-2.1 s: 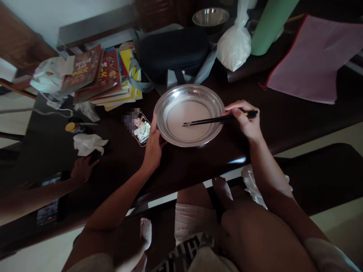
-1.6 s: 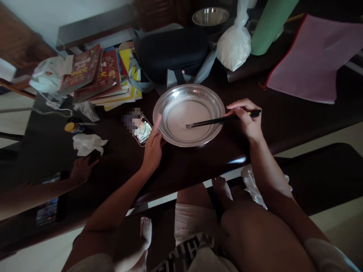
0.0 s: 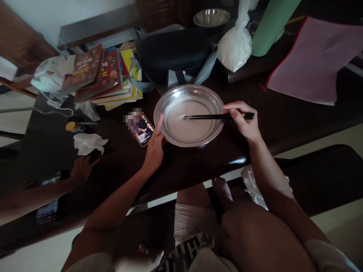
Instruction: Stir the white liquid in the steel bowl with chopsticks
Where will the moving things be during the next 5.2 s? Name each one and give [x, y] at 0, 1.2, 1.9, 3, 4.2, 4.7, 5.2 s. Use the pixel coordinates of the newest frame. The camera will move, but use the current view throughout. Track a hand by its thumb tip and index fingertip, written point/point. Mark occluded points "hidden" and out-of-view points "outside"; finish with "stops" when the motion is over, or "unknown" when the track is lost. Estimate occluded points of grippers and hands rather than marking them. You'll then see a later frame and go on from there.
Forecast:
left hand: [162, 133]/[160, 116] [161, 131]/[165, 118] [161, 129]/[169, 121] [162, 133]/[168, 120] [165, 134]/[168, 121] [164, 131]/[170, 124] [157, 127]/[167, 122]
right hand: [232, 110]/[224, 110] [238, 106]/[230, 106] [235, 107]/[228, 106] [234, 109]/[227, 107] [239, 106]/[231, 106] [237, 107]/[229, 108] [232, 111]/[224, 112]

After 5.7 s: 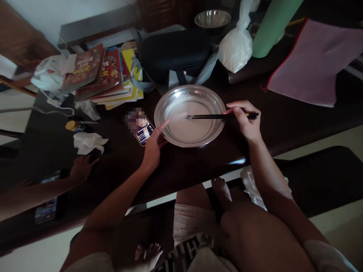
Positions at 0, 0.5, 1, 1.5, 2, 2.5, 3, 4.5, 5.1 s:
left hand: [158, 129]/[167, 120] [160, 134]/[166, 120] [160, 131]/[168, 121] [159, 132]/[168, 121] [160, 133]/[168, 122] [160, 134]/[168, 123] [160, 134]/[168, 123] [160, 133]/[169, 124] [154, 130]/[155, 137]

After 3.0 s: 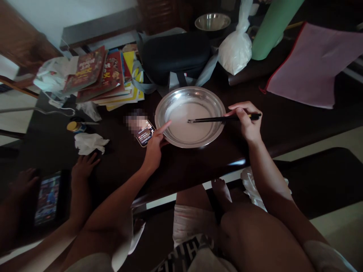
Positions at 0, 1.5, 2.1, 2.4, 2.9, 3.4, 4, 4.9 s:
left hand: [161, 135]/[169, 124] [160, 134]/[170, 125] [154, 131]/[156, 138] [157, 130]/[161, 129] [164, 131]/[168, 129] stops

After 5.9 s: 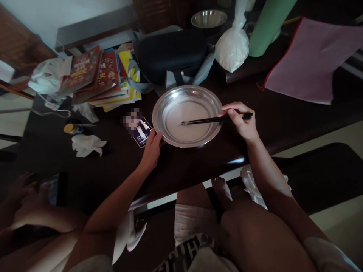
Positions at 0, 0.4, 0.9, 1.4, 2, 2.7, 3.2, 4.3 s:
pair of black chopsticks: [217, 119] [218, 116] [226, 118] [218, 119] [223, 120] [222, 120] [218, 117] [222, 116]
right hand: [230, 110]/[222, 110] [230, 110]/[223, 109] [237, 106]/[229, 106] [231, 110]/[224, 109] [235, 108]/[227, 107] [234, 108]/[226, 108] [230, 110]/[223, 108] [234, 108]/[227, 107]

